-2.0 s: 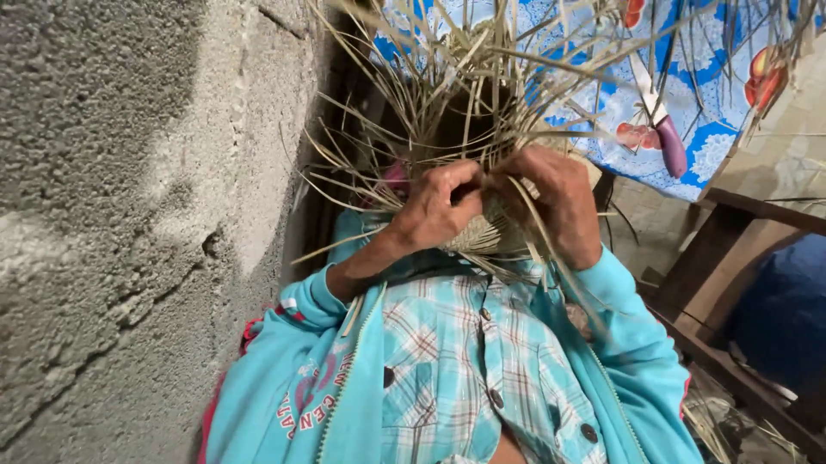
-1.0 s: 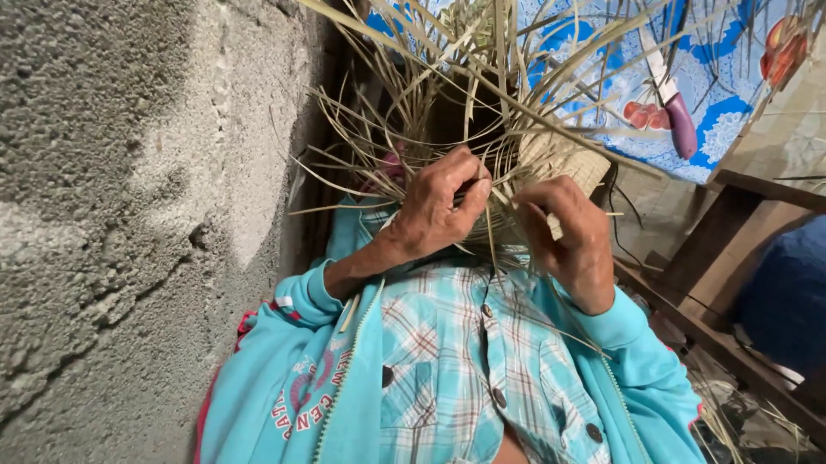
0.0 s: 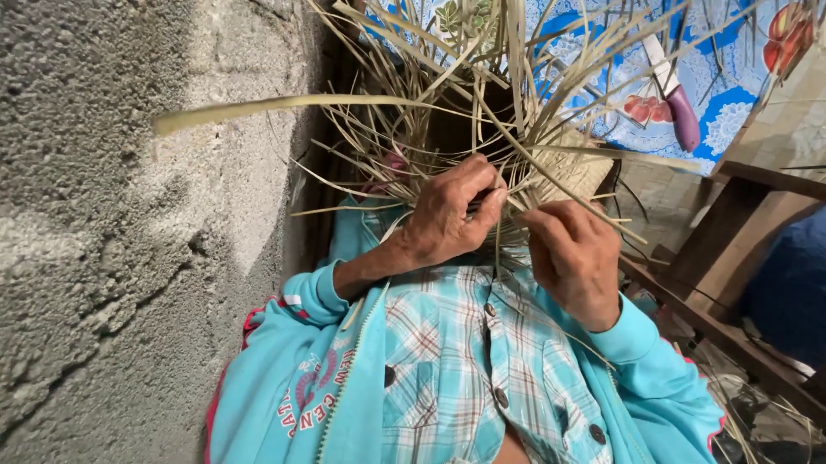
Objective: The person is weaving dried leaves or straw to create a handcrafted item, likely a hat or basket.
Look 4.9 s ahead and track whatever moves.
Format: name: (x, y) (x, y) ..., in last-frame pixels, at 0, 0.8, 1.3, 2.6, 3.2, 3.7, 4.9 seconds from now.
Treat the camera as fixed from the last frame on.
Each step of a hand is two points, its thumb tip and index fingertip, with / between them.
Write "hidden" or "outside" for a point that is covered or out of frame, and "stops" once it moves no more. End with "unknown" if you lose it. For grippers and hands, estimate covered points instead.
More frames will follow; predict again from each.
left hand: (504, 186)/(497, 199) (492, 194)/(492, 203) (491, 180)/(498, 185) (502, 200)/(495, 209) (512, 200)/(506, 204) (517, 204)/(505, 214) (507, 195)/(500, 207)
right hand: (538, 219)/(522, 217) (656, 170)/(628, 169) (506, 185)/(506, 180) (595, 243)/(585, 243) (533, 225)/(530, 212) (519, 229)/(525, 226) (524, 186)/(519, 186)

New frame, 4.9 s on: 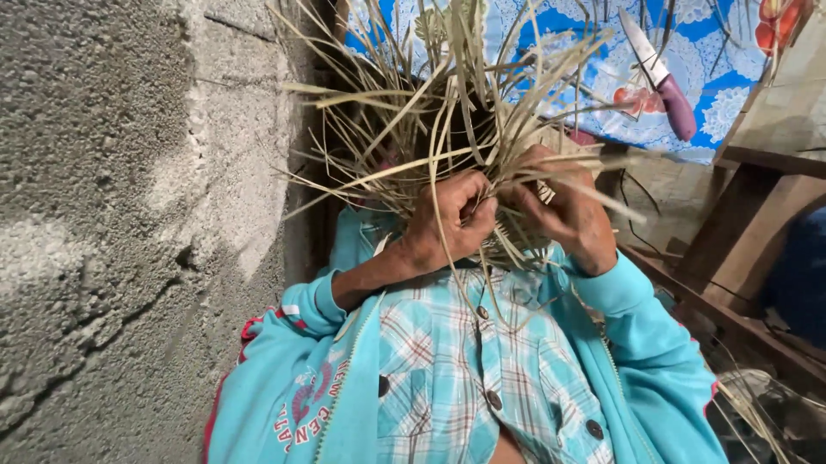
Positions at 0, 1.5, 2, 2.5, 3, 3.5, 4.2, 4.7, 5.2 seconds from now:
partly woven straw basket with loose strands: (496, 162) (502, 160) (508, 160) (507, 161) (507, 163) (511, 162) (572, 180) (595, 159) (598, 147)
left hand: (490, 197)/(485, 210) (493, 196)/(485, 209) (492, 197)/(497, 206) (494, 192)/(486, 209) (504, 208)/(491, 218) (513, 214)/(506, 216) (570, 239)/(585, 228) (571, 189)/(550, 203) (570, 167)/(544, 188)
right hand: (506, 187)/(502, 188) (499, 189)/(503, 185) (508, 205)/(508, 198) (513, 214)/(509, 210) (510, 221)/(508, 228) (539, 210)/(530, 217) (588, 242)/(590, 219) (565, 204)/(569, 197) (589, 260)/(597, 262)

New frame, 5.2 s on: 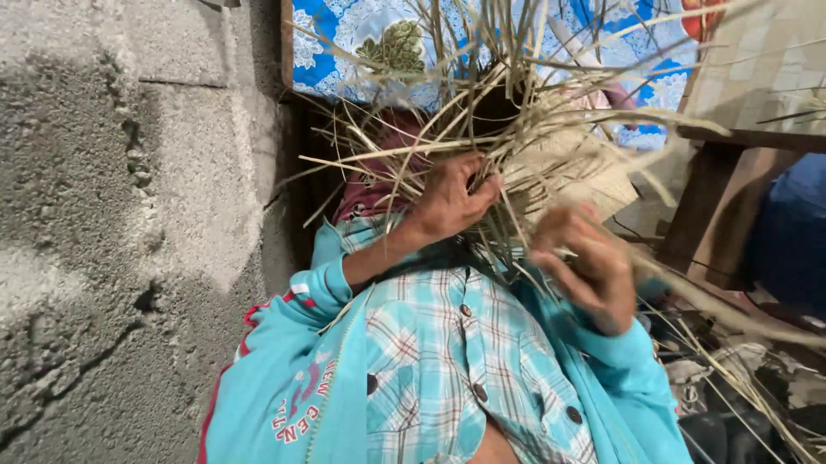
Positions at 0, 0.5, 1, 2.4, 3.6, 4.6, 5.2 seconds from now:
partly woven straw basket with loose strands: (527, 152) (522, 142) (527, 132) (528, 132) (493, 150) (494, 174) (488, 170)
left hand: (504, 173)/(485, 195) (513, 172)/(471, 194) (525, 156)/(507, 158) (499, 150)/(488, 138) (437, 177)/(434, 182) (448, 212)/(436, 200) (439, 199)/(441, 195)
right hand: (523, 260)/(532, 261) (514, 185)/(514, 181) (506, 160)/(497, 142) (560, 231)/(567, 226) (555, 163)/(566, 160) (446, 231)/(437, 209) (443, 235)/(434, 223)

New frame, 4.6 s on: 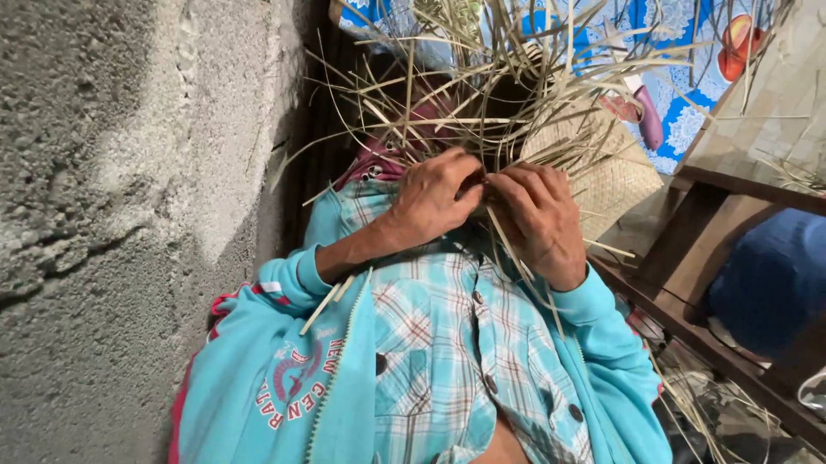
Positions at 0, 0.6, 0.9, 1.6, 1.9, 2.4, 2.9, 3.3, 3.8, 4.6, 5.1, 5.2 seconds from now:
partly woven straw basket with loose strands: (549, 152) (544, 146) (546, 143) (548, 135) (549, 131) (559, 129) (562, 127) (559, 126) (558, 131) (567, 132) (571, 138) (572, 139)
left hand: (484, 186)/(477, 170) (482, 169)/(486, 164) (486, 174)/(484, 178) (496, 190)/(499, 181) (499, 181)/(502, 177) (514, 170)/(503, 174) (513, 160)/(502, 174) (507, 164)/(490, 175) (509, 163)/(507, 166) (518, 159)/(510, 169) (527, 165)/(514, 173) (524, 167)/(521, 172)
right hand: (488, 200)/(488, 175) (482, 204)/(477, 189) (480, 215)/(473, 198) (507, 163)/(503, 163) (514, 158)/(515, 159) (529, 164)/(533, 165) (555, 133)/(562, 147) (609, 134)/(629, 148) (517, 162)/(523, 152) (528, 172)/(522, 169) (535, 188)/(536, 181) (530, 187)/(538, 181)

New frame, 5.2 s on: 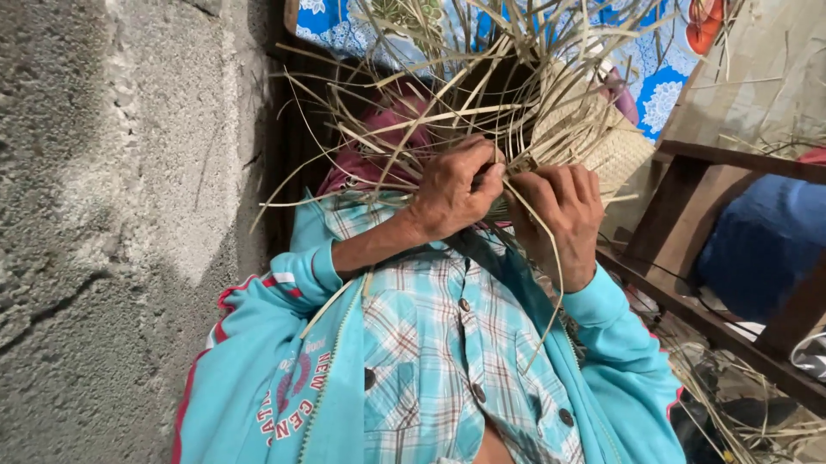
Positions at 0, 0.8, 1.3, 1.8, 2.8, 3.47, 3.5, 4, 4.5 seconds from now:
partly woven straw basket with loose strands: (545, 134) (550, 143) (547, 140) (545, 139) (551, 141) (558, 144) (559, 144) (568, 147) (558, 147)
left hand: (500, 165)/(497, 170) (515, 182)/(508, 189) (507, 167)/(511, 164) (502, 168)/(498, 176) (515, 175)/(510, 178) (528, 182)/(527, 185) (529, 181)/(531, 184) (532, 185)/(518, 189) (519, 174)/(522, 174)
right hand: (507, 187)/(514, 180) (541, 199)/(546, 205) (527, 165)/(517, 153) (517, 184)/(521, 174) (545, 187)/(542, 180) (535, 199)/(540, 207) (543, 193)/(544, 203) (659, 203)/(626, 210) (531, 174)/(538, 165)

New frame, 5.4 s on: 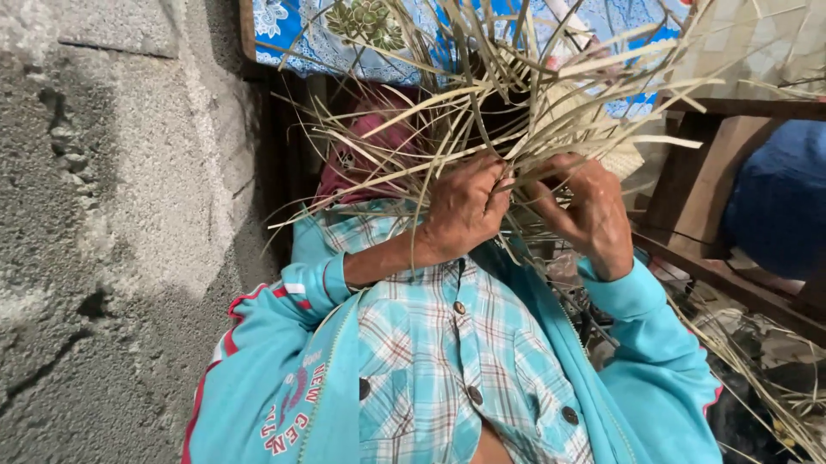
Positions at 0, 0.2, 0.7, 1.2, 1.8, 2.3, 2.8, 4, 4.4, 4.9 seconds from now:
partly woven straw basket with loose strands: (532, 139) (535, 137) (566, 163) (572, 167) (547, 159) (546, 159) (529, 141) (535, 141) (532, 142) (536, 133)
left hand: (512, 180)/(508, 180) (511, 174)/(507, 174) (557, 200)/(546, 189) (530, 195)/(544, 196) (496, 176)/(491, 187) (509, 165)/(483, 181) (492, 142)/(479, 160) (498, 160)/(498, 146) (511, 146)/(513, 165) (505, 156)/(497, 150)
right hand: (525, 185)/(526, 181) (547, 187)/(545, 186) (573, 206)/(570, 214) (580, 216)/(580, 206) (553, 200)/(530, 177) (540, 206)/(526, 187) (653, 322)/(629, 326) (509, 159)/(498, 144) (517, 168)/(508, 156) (514, 165)/(497, 150)

